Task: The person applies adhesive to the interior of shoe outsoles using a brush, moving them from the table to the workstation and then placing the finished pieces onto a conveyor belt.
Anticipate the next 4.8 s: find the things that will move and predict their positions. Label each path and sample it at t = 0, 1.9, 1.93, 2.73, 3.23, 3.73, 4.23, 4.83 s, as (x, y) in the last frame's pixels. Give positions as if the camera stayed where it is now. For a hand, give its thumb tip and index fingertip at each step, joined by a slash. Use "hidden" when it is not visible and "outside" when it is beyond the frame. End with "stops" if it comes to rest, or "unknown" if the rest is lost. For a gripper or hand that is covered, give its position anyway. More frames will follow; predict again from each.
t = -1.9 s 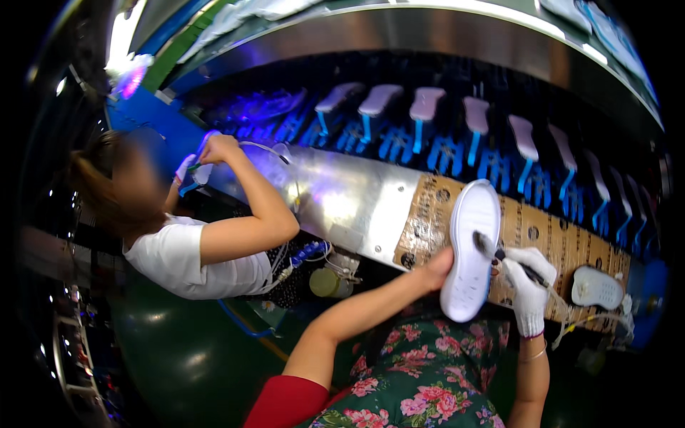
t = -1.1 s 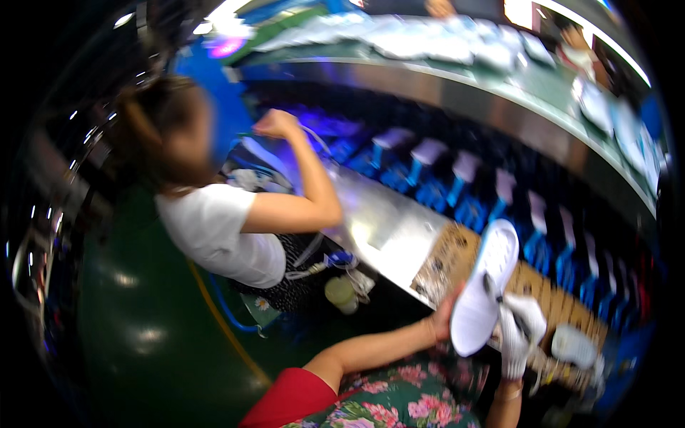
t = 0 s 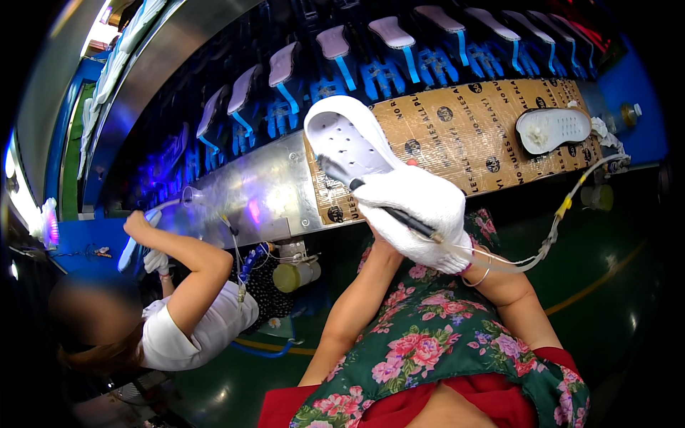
glue brush with feed tube: (377, 200) (402, 239) (407, 231) (409, 231) (451, 194) (451, 161) (440, 170) (439, 172)
white outsole with blue stripe: (359, 155) (359, 133) (366, 135) (392, 129) (367, 147) outside stops
left hand: (345, 194)/(391, 158) (298, 158)/(395, 144) (300, 154)/(398, 141) (324, 137)/(402, 126) (319, 180)/(383, 134) outside unknown
right hand: (374, 208)/(367, 191) (401, 255)/(393, 246) (402, 247)/(394, 239) (410, 237)/(404, 224) (458, 200)/(454, 187) (455, 164)/(452, 155) (444, 170)/(439, 161) (443, 171)/(438, 164)

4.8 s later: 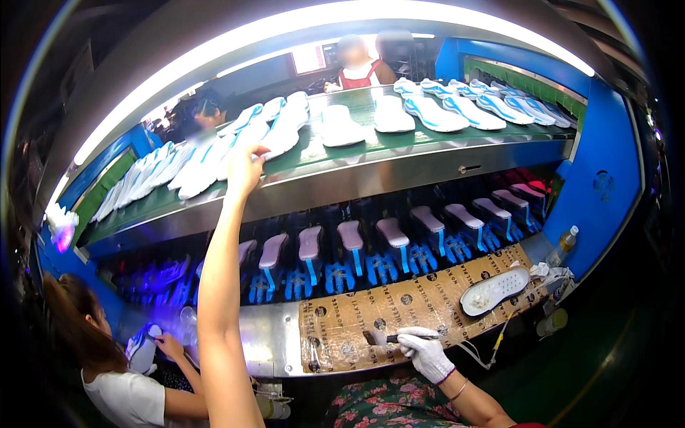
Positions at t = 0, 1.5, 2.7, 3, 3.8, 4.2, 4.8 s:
glue brush with feed tube: (400, 338) (367, 340) (357, 347) (359, 347) (354, 380) (362, 371) (360, 386)
white outsole with blue stripe: (244, 147) (349, 362) (343, 357) (334, 349) (316, 329) (321, 324) (362, 332)
left hand: (263, 161)/(268, 152) (309, 361)/(365, 346) (313, 358)/(346, 340) (302, 349)/(340, 332) (276, 335)/(333, 319) (279, 320)/(333, 302) (341, 306)/(373, 314)
right hand: (403, 337)/(400, 333) (363, 341)/(360, 331) (360, 358)/(353, 349) (359, 360)/(352, 353) (351, 383)/(346, 377) (355, 381)/(349, 375) (356, 391)/(351, 386)

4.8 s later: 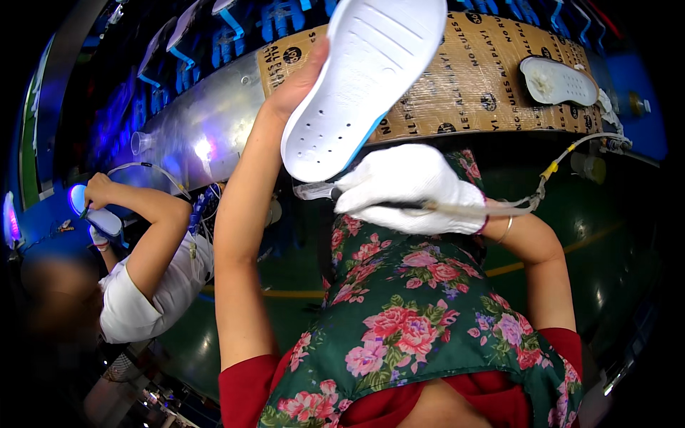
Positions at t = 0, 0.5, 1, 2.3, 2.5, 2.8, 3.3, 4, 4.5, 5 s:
glue brush with feed tube: (364, 198) (374, 175) (429, 80) (360, 89) (371, 95) (367, 105) (355, 114) (378, 156) (385, 172) (382, 175)
white outsole with blue stripe: (362, 83) (372, 108) (352, 79) (337, 66) (329, 64) (326, 55) (312, 48) (315, 44) (343, 20) (376, 38)
left hand: (316, 39)/(378, 52) (402, 67)/(383, 84) (327, 69)/(374, 72) (317, 126)/(377, 85) (317, 125)/(377, 84) (311, 120)/(381, 75) (277, 94)/(366, 47) (264, 80)/(332, 19) (256, 48)/(380, 19) (278, 21)/(408, 39)
right hand: (358, 206)/(348, 199) (369, 182)/(358, 179) (418, 90)/(414, 75) (356, 116)/(339, 84) (361, 115)/(355, 84) (361, 120)/(353, 91) (359, 128)/(346, 107) (370, 162)/(364, 148) (379, 180)/(371, 173) (381, 194)/(371, 185)

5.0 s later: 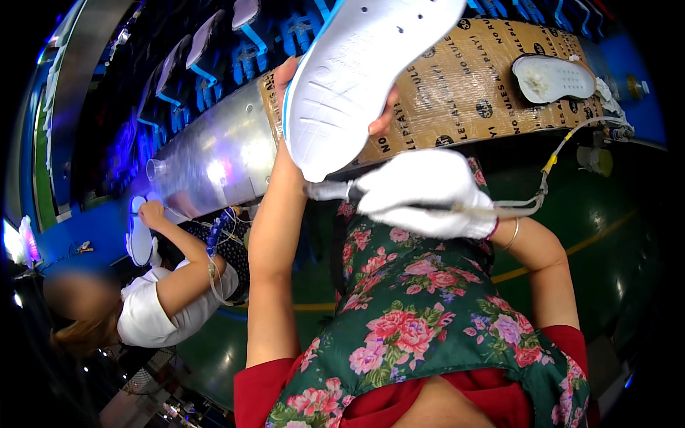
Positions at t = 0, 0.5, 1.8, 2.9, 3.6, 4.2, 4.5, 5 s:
glue brush with feed tube: (377, 197) (378, 171) (411, 108) (459, 53) (381, 100) (344, 126) (338, 142) (345, 161)
white outsole with blue stripe: (359, 70) (339, 70) (253, 165) stops
white outsole with blue stripe: hidden hidden hidden hidden (370, 183) (329, 159) (355, 156) (322, 150)
left hand: (269, 60)/(392, 62) (273, 66)/(371, 57) (200, 85)/(163, 58) unknown
right hand: (378, 214)/(367, 207) (379, 181)/(370, 169) (408, 111)/(406, 100) (471, 48)/(465, 36) (394, 99)/(384, 76) (344, 142)/(327, 119) (345, 155)/(321, 143) (345, 182)/(326, 168)

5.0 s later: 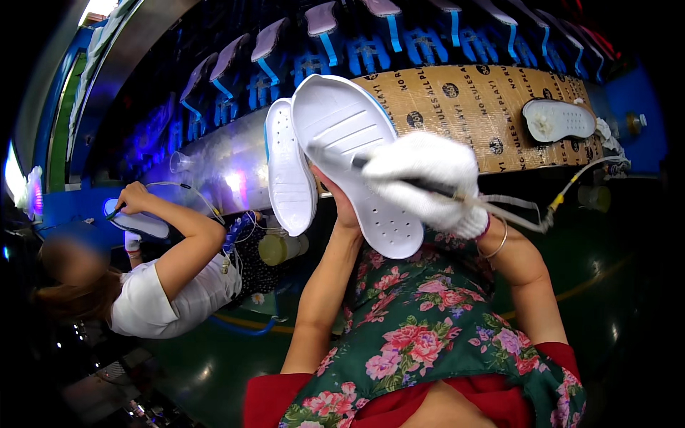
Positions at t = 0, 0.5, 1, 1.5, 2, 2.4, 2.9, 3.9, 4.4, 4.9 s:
glue brush with feed tube: (385, 171) (374, 202) (383, 193) (385, 224) (395, 208) (426, 170) (428, 150) (422, 137) (400, 158) (417, 158)
white outsole with blue stripe: (355, 166) (332, 147) (312, 130) (342, 115) (403, 128) (379, 103) (383, 169) (387, 143) (374, 109) (354, 103)
left hand: (310, 170)/(359, 132) (280, 156)/(375, 135) (257, 144)/(348, 110) (275, 100)/(377, 86) (368, 84)/(416, 100) (348, 72)/(396, 71) (334, 170)/(388, 152) (369, 176)/(410, 146) (350, 156)/(385, 122) (319, 141)/(379, 96)
right hand: (381, 190)/(370, 174) (378, 210)/(365, 201) (375, 217)/(368, 210) (384, 231)/(378, 226) (392, 224)/(384, 220) (425, 174)/(419, 163) (432, 149)/(428, 138) (414, 145)/(417, 121) (395, 169)/(391, 148) (409, 169)/(405, 148)

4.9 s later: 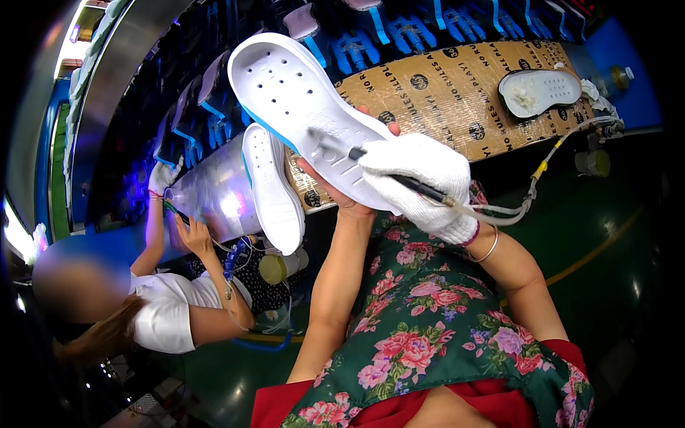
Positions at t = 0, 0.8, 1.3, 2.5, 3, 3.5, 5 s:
glue brush with feed tube: (380, 168) (378, 220) (389, 198) (369, 164) (428, 131) (428, 112) (434, 153)
white outsole with blue stripe: (316, 120) (320, 112) (360, 106) (327, 146) (310, 162) stops
white outsole with blue stripe: hidden hidden hidden outside outside hidden (397, 182)
left hand: (288, 165)/(340, 106) (274, 148)/(347, 90) (275, 117)/(381, 98) (290, 168)/(326, 135) (276, 229)/(297, 245) outside (339, 174)/(411, 143)
right hand: (374, 181)/(365, 162) (379, 228)/(367, 219) (391, 212)/(378, 202) (362, 176)/(354, 164) (432, 129)/(428, 120) (441, 110)/(439, 99) (430, 167)/(428, 148)

